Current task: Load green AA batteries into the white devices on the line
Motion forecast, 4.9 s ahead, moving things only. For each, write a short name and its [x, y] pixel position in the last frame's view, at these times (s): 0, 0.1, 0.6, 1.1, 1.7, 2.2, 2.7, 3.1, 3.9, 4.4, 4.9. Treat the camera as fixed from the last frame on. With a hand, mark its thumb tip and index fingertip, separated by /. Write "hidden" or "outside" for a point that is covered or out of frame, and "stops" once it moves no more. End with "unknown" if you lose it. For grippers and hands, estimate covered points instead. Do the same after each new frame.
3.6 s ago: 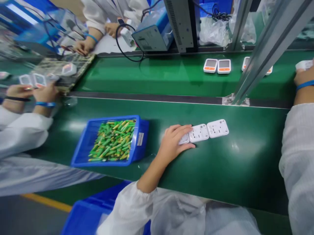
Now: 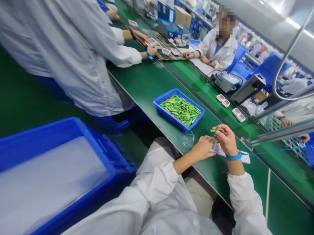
pair of green batteries: [216, 130] [220, 136] [215, 148] [218, 147] [215, 143] [213, 143] [212, 143] [215, 149] [215, 149] [214, 148] [218, 150]
left hand: [215, 154]/[217, 143] [214, 154]/[217, 141] [212, 154]/[215, 140] [214, 152]/[216, 143] [211, 143]/[211, 143] [210, 142]/[209, 142] [209, 142]/[209, 142] [215, 149]/[213, 149] [210, 144]/[212, 143] [209, 146]/[212, 143] [215, 156]/[218, 143]
right hand: [215, 131]/[217, 128] [220, 137]/[222, 134] [215, 150]/[211, 146] [217, 148]/[214, 144] [219, 148]/[216, 141] [216, 146]/[213, 144] [213, 154]/[212, 145] [218, 152]/[215, 145] [217, 151]/[213, 149] [212, 153]/[209, 150] [220, 151]/[224, 142]

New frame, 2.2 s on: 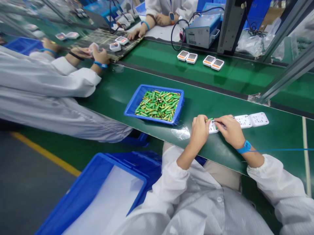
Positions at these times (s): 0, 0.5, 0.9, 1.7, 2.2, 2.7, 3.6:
white square device: [212, 127] [212, 127] [210, 127] [209, 127] [209, 126] [214, 128] [301, 139]
pair of green batteries: [211, 120] [211, 120] [214, 128] [215, 126] [215, 125] [218, 127] hidden
left hand: [208, 120]/[207, 121] [207, 120]/[207, 121] [215, 127]/[213, 127] [208, 123]/[210, 122] [208, 125]/[210, 121] [219, 134]/[216, 119] [223, 138]/[225, 121]
right hand: [215, 123]/[212, 122] [216, 133]/[211, 124] [218, 130]/[212, 123] [217, 128]/[212, 127] [215, 132]/[210, 129] [220, 128]/[221, 115] [296, 146]/[306, 135]

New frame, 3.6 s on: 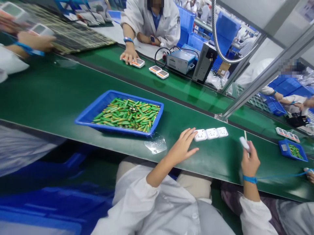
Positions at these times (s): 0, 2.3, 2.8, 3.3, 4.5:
white square device: [200, 135] hidden hidden hidden [186, 135]
pair of green batteries: hidden hidden [134, 116] [138, 117] [190, 135]
right hand: [243, 148]/[246, 141] [135, 118]/[138, 118] [136, 120]/[138, 120] [133, 122]/[135, 119] [194, 141]/[189, 137]

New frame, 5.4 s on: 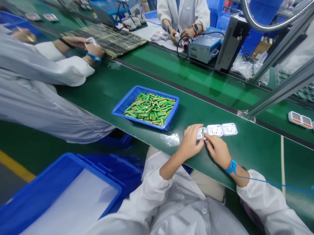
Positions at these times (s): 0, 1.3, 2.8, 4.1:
white square device: [201, 134] [200, 144] [204, 149] [305, 168]
pair of green batteries: [204, 133] [204, 144] [209, 148] hidden
left hand: [201, 138]/[203, 126] [202, 150]/[204, 137] [203, 155]/[206, 143] [204, 153]/[208, 140]
right hand: [207, 141]/[202, 135] [206, 145]/[202, 141] [203, 152]/[202, 140] [302, 171]/[305, 164]

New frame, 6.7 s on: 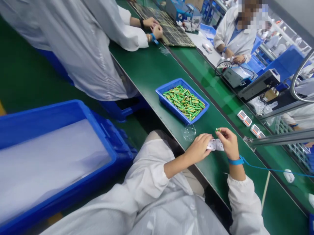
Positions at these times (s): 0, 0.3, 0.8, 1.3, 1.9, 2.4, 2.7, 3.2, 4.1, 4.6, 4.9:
white square device: [211, 144] [213, 144] [213, 145] [213, 145] [213, 145] [215, 146] [214, 145] [216, 149] [215, 151] stops
pair of green batteries: [218, 131] [219, 144] [216, 146] [217, 146] [216, 147] [217, 147] [216, 147] [217, 149] [214, 151] stops
right hand: [215, 131]/[215, 130] [218, 145]/[217, 145] [218, 149]/[216, 147] [218, 149]/[216, 147] [215, 150]/[214, 147] [217, 153]/[216, 151] [216, 153]/[215, 152] [217, 153]/[214, 149] [214, 153]/[213, 147] [216, 154]/[213, 146] [215, 159]/[211, 148]

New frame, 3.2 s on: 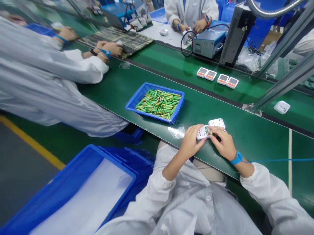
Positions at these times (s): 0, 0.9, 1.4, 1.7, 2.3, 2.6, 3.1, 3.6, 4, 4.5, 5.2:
white square device: [203, 133] [205, 135] [205, 135] [205, 135] [208, 138] [205, 139] [269, 137] [308, 150] [307, 146] stops
white square device: [282, 107] [282, 107] [282, 107] [282, 107] [282, 107] [282, 107] [282, 107] [282, 107] [282, 107] [245, 87] [211, 113]
white square device: [297, 111] [297, 111] [297, 111] [297, 111] [297, 111] [297, 111] [297, 111] [297, 111] [308, 96] outside [242, 123]
pair of green batteries: [209, 131] [209, 134] [209, 133] [208, 134] [211, 137] [211, 139] hidden hidden hidden hidden hidden
left hand: [204, 137]/[204, 126] [207, 140]/[205, 126] [208, 140]/[206, 126] [208, 140]/[205, 126] [209, 146]/[209, 131] [209, 146]/[211, 133] [208, 144]/[211, 131] [207, 141]/[210, 132] [209, 126]/[211, 118] [232, 93]/[231, 83] [199, 120]/[201, 112]
right hand: [210, 135]/[207, 132] [210, 135]/[207, 130] [212, 136]/[206, 129] [214, 141]/[205, 133] [206, 141]/[205, 134] [209, 142]/[205, 136] [268, 143]/[270, 136] [288, 133]/[290, 127] [264, 102]/[272, 101] [263, 109]/[273, 102] [228, 132]/[223, 120]

